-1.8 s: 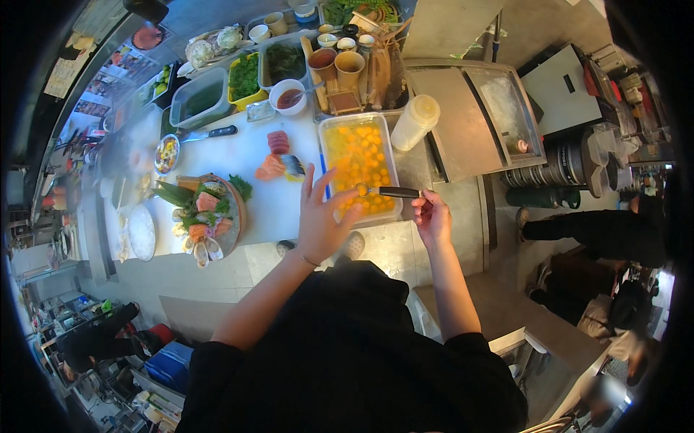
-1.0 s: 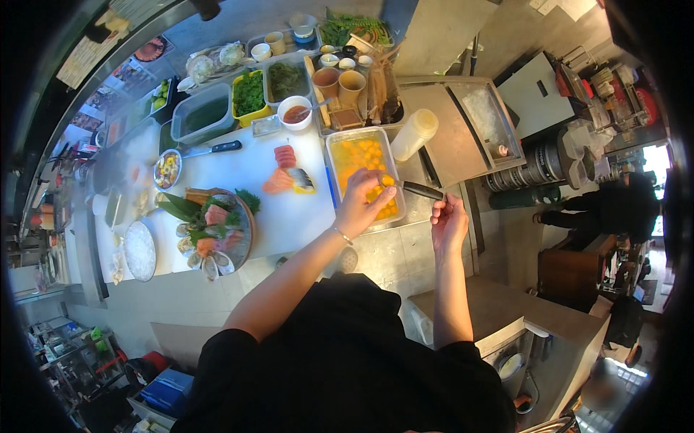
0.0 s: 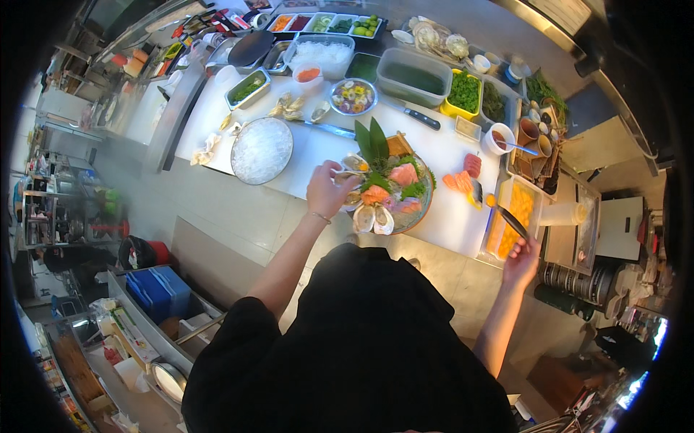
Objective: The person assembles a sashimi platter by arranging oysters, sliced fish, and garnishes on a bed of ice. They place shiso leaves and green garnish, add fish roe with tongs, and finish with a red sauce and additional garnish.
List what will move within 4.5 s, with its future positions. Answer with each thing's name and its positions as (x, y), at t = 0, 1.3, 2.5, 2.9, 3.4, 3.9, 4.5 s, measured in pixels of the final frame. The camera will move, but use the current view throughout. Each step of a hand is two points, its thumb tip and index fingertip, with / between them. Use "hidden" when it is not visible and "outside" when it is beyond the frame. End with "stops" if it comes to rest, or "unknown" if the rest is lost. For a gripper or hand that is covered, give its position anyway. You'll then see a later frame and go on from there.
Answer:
black-handled spoon: (510, 220) (548, 237) (537, 232) (532, 252) (478, 226) (383, 205) (439, 220)
small egg yolk: (490, 200) hidden hidden hidden (358, 180) (358, 180) hidden
small egg yolk: hidden hidden (523, 215) (494, 214) (455, 213) (355, 200) hidden
left hand: (356, 178)/(340, 172) (471, 236)/(474, 224) (524, 224)/(524, 216) (496, 259)/(504, 243) (350, 201)/(334, 198) (348, 201)/(341, 196) (366, 200)/(368, 178)
right hand: (534, 238)/(527, 237) (560, 253)/(555, 250) (557, 250)/(552, 248) (549, 266)/(544, 265) (505, 237)/(499, 236) (415, 210)/(412, 210) (466, 225)/(464, 224)

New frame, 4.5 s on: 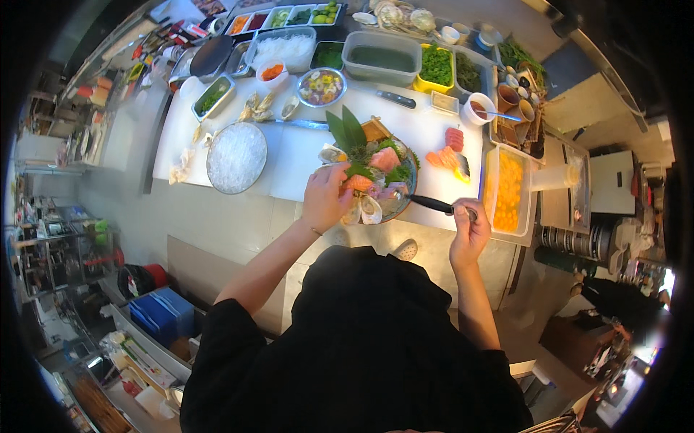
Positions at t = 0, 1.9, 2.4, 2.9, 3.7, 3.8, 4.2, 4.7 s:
black-handled spoon: (428, 202) (539, 225) (518, 220) (517, 217) (529, 215) (523, 219) (495, 217) (391, 197)
small egg yolk: hidden hidden hidden (499, 205) (483, 205) (481, 205) (472, 205) (360, 196)
left hand: (350, 191)/(348, 168) (329, 178)/(329, 173) (497, 218)/(497, 217) (500, 205)/(505, 196) (499, 229)/(509, 205) (492, 242)/(501, 216) (380, 228)/(374, 206) (360, 226)/(354, 207)
right hand: (457, 204)/(454, 203) (555, 232)/(549, 231) (533, 221)/(527, 223) (541, 224)/(534, 224) (550, 226)/(546, 223) (546, 229)/(540, 226) (526, 225)/(518, 225) (430, 192)/(424, 196)

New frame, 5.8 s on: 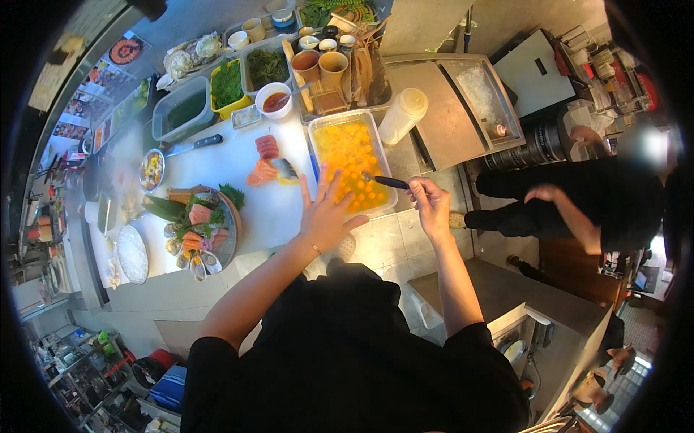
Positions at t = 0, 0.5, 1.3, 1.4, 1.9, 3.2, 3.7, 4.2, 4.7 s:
black-handled spoon: (390, 182) (378, 189) (406, 168) (410, 177) (410, 186) (230, 238) (212, 202) (121, 201) (114, 177)
small egg yolk: hidden (350, 189) (373, 157) (377, 164) (378, 168) (214, 248) (210, 256) stops
left hand: (361, 218)/(351, 195) (359, 218)/(347, 195) (353, 198)/(349, 183) (361, 191)/(356, 168) (360, 192)/(361, 191) (226, 275)/(211, 265) (148, 283)/(139, 281) (133, 269)/(125, 269) (169, 289)/(168, 285)
right hand: (412, 182)/(407, 184) (414, 179)/(406, 185) (449, 174)/(438, 175) (450, 182)/(438, 183) (447, 203)/(436, 202) (247, 223)/(247, 226) (231, 200)/(232, 199) (126, 189)/(131, 187) (110, 174)/(115, 172)

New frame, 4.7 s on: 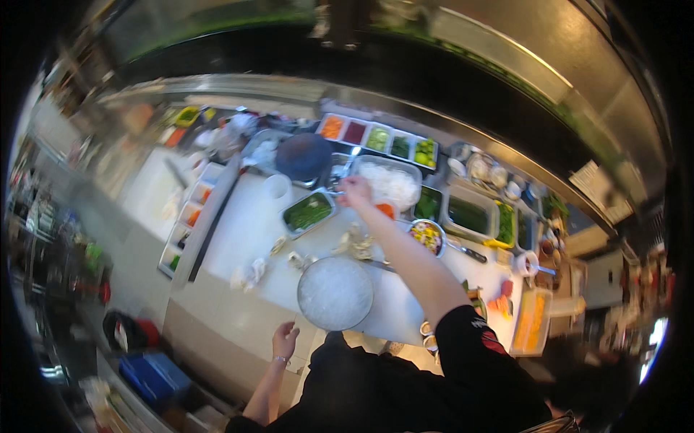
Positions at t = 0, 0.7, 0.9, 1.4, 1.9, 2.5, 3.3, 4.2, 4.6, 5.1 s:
translucent squeeze bottle: (566, 306) (566, 306) (567, 305) (551, 354) (484, 383) (484, 377) (482, 337) (577, 313) (560, 300) (568, 303)
left hand: (297, 329)/(292, 322) (295, 341)/(289, 337) (335, 353)/(330, 343) (333, 347)/(326, 338) (303, 342)/(299, 336) (306, 344)/(303, 341) (306, 342)/(306, 339) (338, 355)/(334, 348) (380, 374)/(374, 367) (385, 226)/(365, 194)
right hand: (339, 181)/(340, 182) (574, 300)/(587, 309) (566, 297)/(576, 298) (543, 348)/(565, 330) (469, 383)/(477, 355) (466, 377)/(468, 349) (461, 340)/(461, 315) (576, 309)/(587, 308) (555, 295)/(566, 295) (538, 326)/(543, 319)

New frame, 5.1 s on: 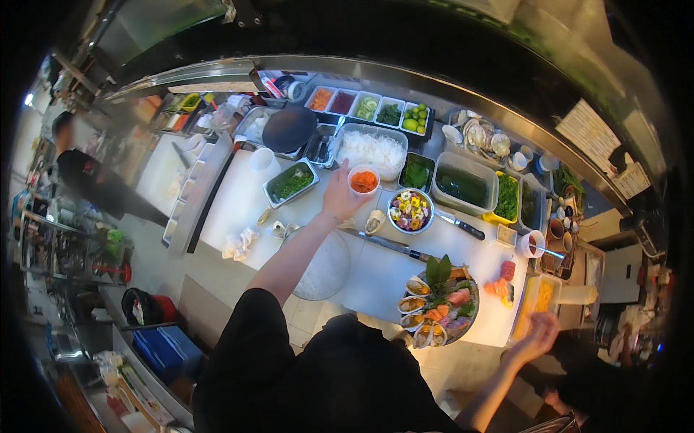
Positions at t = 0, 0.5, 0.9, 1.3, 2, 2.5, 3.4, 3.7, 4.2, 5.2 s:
plastic cup of orange-red garnish: (363, 181) (359, 195) (368, 285) (373, 297) (386, 292) stops
small metal spoon: hidden (381, 215) (375, 300) (380, 315) (440, 297) (442, 303) (434, 326) (429, 333) (429, 337) (446, 351)
left hand: (369, 195)/(347, 162) (371, 215)/(349, 176) (367, 305)/(374, 263) (370, 315)/(378, 277) (412, 287)/(418, 278) (412, 287)/(416, 283) (404, 307)/(406, 306) (408, 317)/(411, 309) (404, 314)/(411, 304) (412, 322)/(418, 315)
right hand: (537, 318)/(543, 311) (382, 196)/(390, 194) (376, 302)/(380, 295) (395, 323)/(388, 319) (455, 300)/(447, 298) (458, 309)/(450, 306) (447, 336)/(440, 331) (436, 343)/(430, 339) (437, 344)/(431, 339) (457, 357)/(449, 352)

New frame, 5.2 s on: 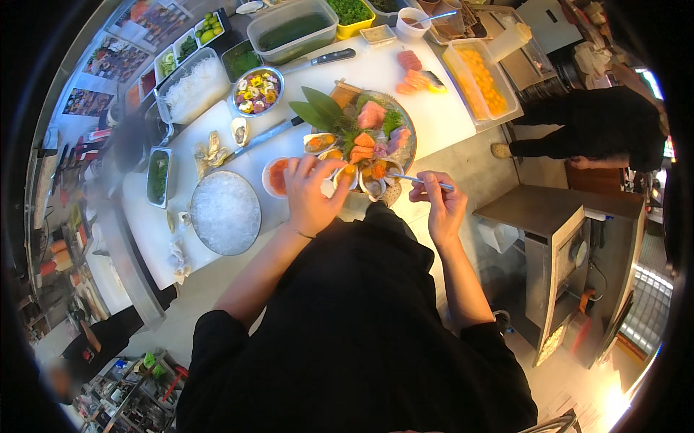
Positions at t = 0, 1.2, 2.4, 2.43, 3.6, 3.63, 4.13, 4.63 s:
plastic cup of orange-red garnish: (280, 178) (280, 178) (280, 178) (280, 178) (384, 162) (403, 154) (439, 46) (430, 48)
small metal spoon: (410, 179) (419, 181) (329, 178) (312, 181) (436, 184) (449, 175) (458, 52) (453, 49)
left hand: (346, 180)/(343, 168) (393, 173)/(394, 171) (250, 165)/(245, 161) (236, 167)/(232, 164) (163, 127)/(162, 125) (162, 126)/(161, 125) (151, 154)/(147, 146) (227, 240)/(227, 236)
right hand: (427, 176)/(415, 178) (437, 182)/(429, 182) (361, 174)/(354, 176) (335, 176)/(332, 177) (419, 181)/(423, 153) (435, 175)/(440, 147) (452, 52)/(452, 45) (449, 62)/(450, 59)

